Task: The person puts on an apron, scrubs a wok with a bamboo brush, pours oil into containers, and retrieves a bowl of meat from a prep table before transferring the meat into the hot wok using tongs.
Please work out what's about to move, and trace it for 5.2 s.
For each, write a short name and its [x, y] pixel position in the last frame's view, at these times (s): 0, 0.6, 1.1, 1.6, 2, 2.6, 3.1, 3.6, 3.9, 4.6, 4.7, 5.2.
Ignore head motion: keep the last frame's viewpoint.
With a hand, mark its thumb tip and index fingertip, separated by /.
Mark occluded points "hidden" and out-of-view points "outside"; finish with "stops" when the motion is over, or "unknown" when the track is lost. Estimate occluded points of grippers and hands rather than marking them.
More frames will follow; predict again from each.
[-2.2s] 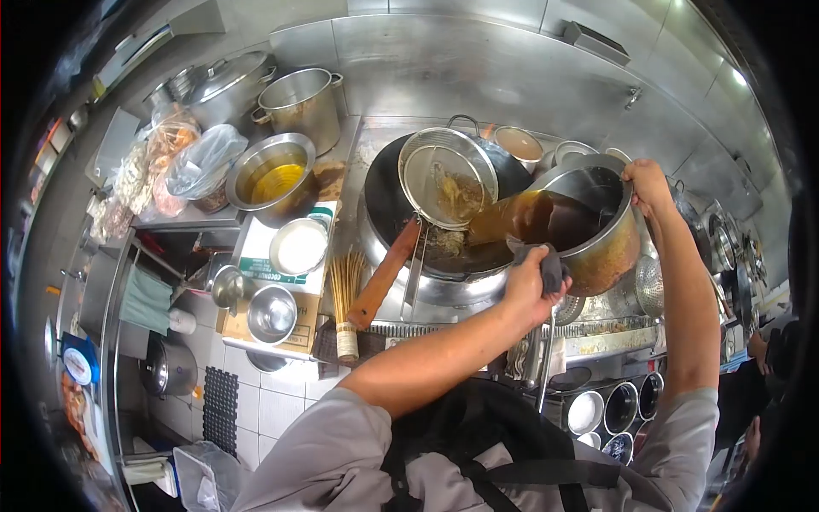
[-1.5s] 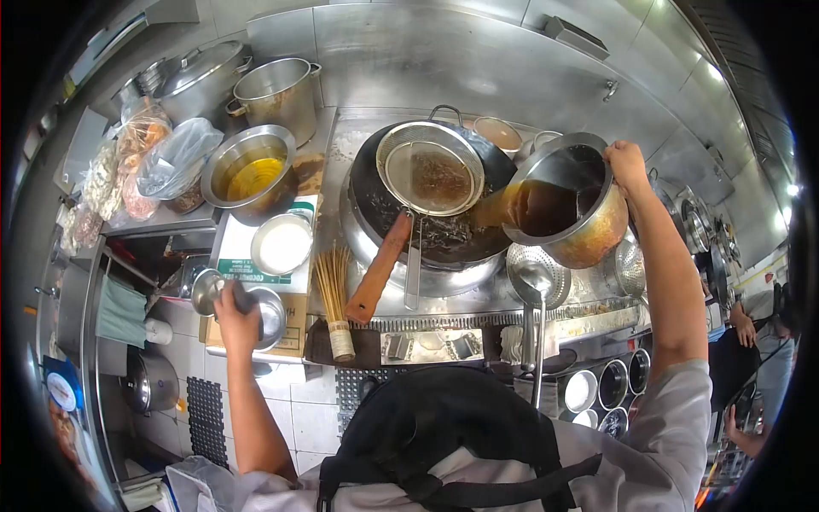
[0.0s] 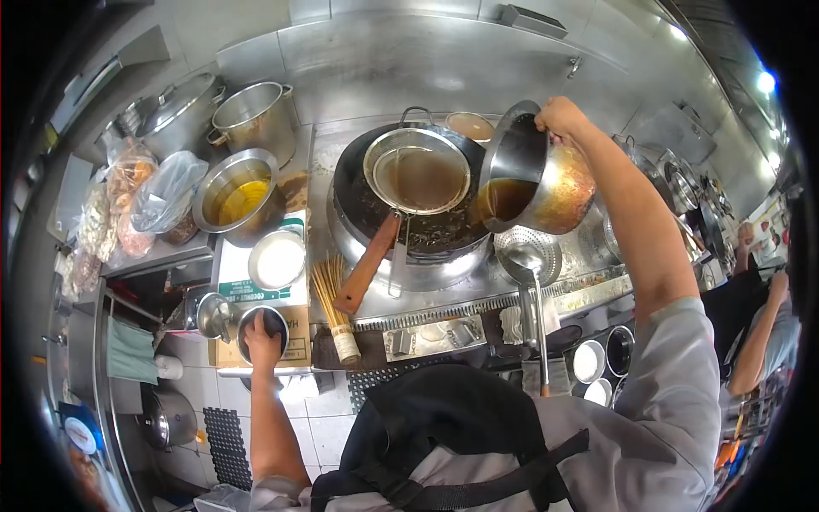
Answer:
stained steel oil pot with wide rim: [537, 173] [572, 227] [562, 275] [227, 435] [193, 451] [158, 379] [152, 359] [155, 329] [160, 312] [157, 308] [155, 303] [164, 305]
left hand: [275, 337]/[259, 310] [362, 404]/[351, 395] [348, 477]/[340, 468] outside outside outside [126, 454]/[124, 451] [98, 369]/[89, 355] [99, 352]/[91, 338] stops
right hand: [536, 124]/[545, 126] [607, 218]/[617, 216] [628, 308]/[638, 304] [321, 458]/[318, 440] [214, 439]/[218, 431] [173, 374]/[178, 368] [165, 361]/[168, 360] [168, 332]/[171, 331] [172, 315]/[174, 312] [167, 304]/[169, 300] [166, 304]/[167, 301] [173, 302]/[174, 297]

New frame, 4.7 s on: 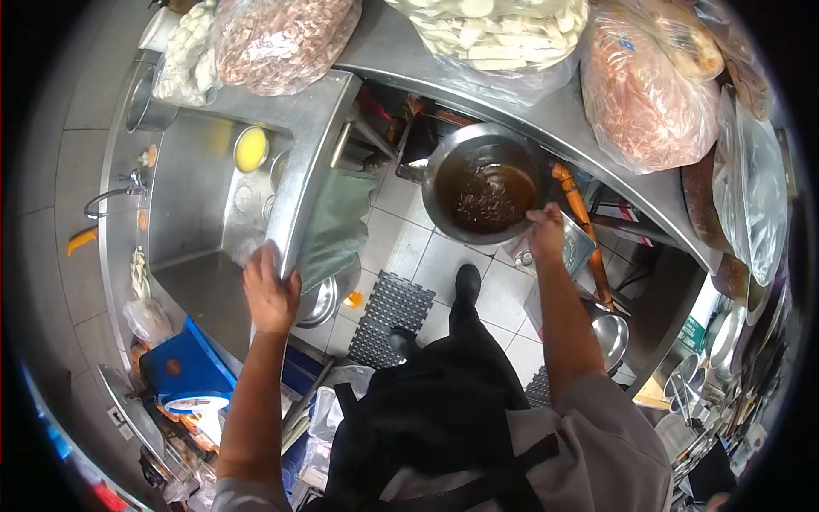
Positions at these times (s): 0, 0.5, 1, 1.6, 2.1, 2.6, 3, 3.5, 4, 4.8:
stained steel oil pot with wide rim: [484, 184] [506, 198] [506, 198] [501, 195] [491, 187] [465, 195] [454, 195] [452, 193] [452, 190] [455, 172]
right hand: [529, 214]/[542, 215] [548, 221]/[559, 217] [546, 227]/[556, 229] [540, 224]/[546, 222] [537, 203]/[540, 197] [516, 205]/[527, 201] [498, 213]/[505, 210] [497, 214]/[499, 205] [498, 208]/[501, 200] [495, 172]/[501, 168]

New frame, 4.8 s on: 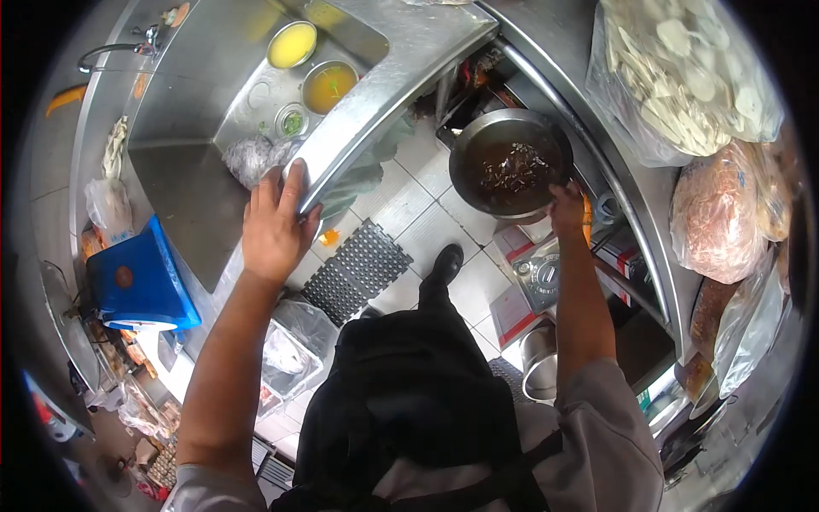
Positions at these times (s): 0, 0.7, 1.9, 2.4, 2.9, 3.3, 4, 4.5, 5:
stained steel oil pot with wide rim: [511, 165] [514, 163] [542, 172] [536, 174] [517, 173] [514, 170] [518, 172] [529, 169] [526, 175]
right hand: [550, 186]/[557, 184] [554, 190]/[559, 187] [583, 200]/[592, 202] [575, 205]/[582, 202] [560, 200]/[566, 199] [556, 193]/[566, 199] [564, 202]/[574, 208] [564, 207]/[570, 203] [566, 188]/[577, 195]

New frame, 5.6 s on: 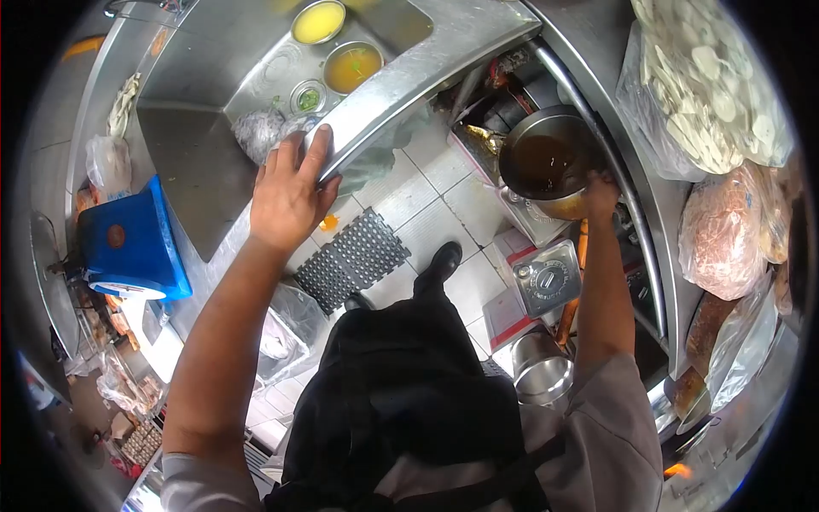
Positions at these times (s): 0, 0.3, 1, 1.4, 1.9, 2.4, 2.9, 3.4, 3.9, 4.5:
stained steel oil pot with wide rim: [553, 161] [555, 153] [550, 138] [552, 153] [537, 172] [552, 173] [549, 153] [540, 125] [529, 112] [534, 103]
right hand: [588, 173]/[593, 178] [588, 168]/[594, 168] [576, 138]/[585, 153] [599, 181]/[602, 183] [579, 206]/[590, 212] [589, 204]/[599, 212] [585, 161]/[590, 165] [564, 116]/[574, 111] [544, 99]/[550, 91] [535, 132]/[535, 127]

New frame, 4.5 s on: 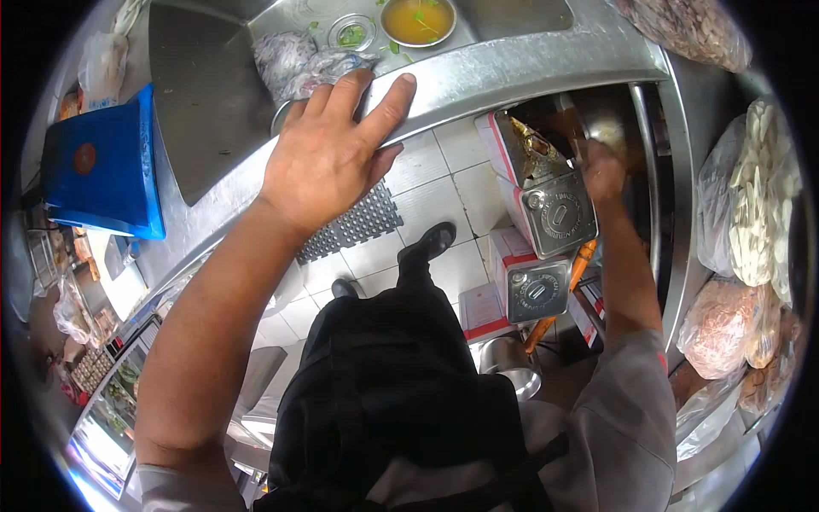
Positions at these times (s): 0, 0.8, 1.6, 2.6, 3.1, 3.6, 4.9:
stained steel oil pot with wide rim: [599, 128] [553, 150] [555, 150] [582, 241] [596, 192] [579, 148] [551, 148]
right hand: [589, 156]/[590, 151] [528, 203]/[528, 199] [533, 205]/[533, 201] [565, 277]/[568, 282] [620, 195]/[624, 199] [545, 199]/[545, 192] [523, 202]/[523, 198]

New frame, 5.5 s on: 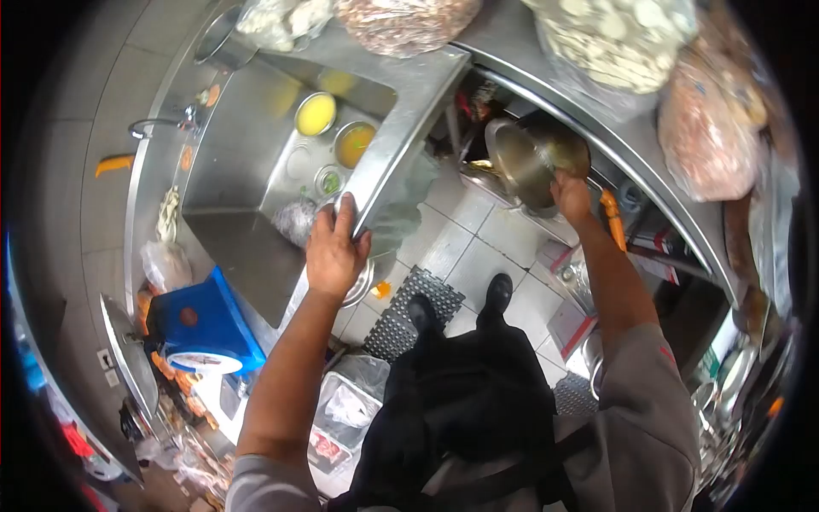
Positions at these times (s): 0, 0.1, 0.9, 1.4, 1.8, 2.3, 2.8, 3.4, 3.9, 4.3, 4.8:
stained steel oil pot with wide rim: [537, 161] [551, 196] [546, 499] outside outside hidden [737, 452] stops
left hand: [365, 236]/[348, 196] [364, 237]/[350, 198] [433, 322]/[446, 306] [548, 422]/[560, 413] [574, 420]/[577, 413] [628, 434]/[632, 425] [629, 455]/[631, 447] [692, 479]/[693, 471] [704, 476]/[703, 471] [712, 459]/[708, 458] unknown
right hand: [556, 185]/[558, 186] [577, 204]/[580, 210] [542, 508]/outside outside outside unknown

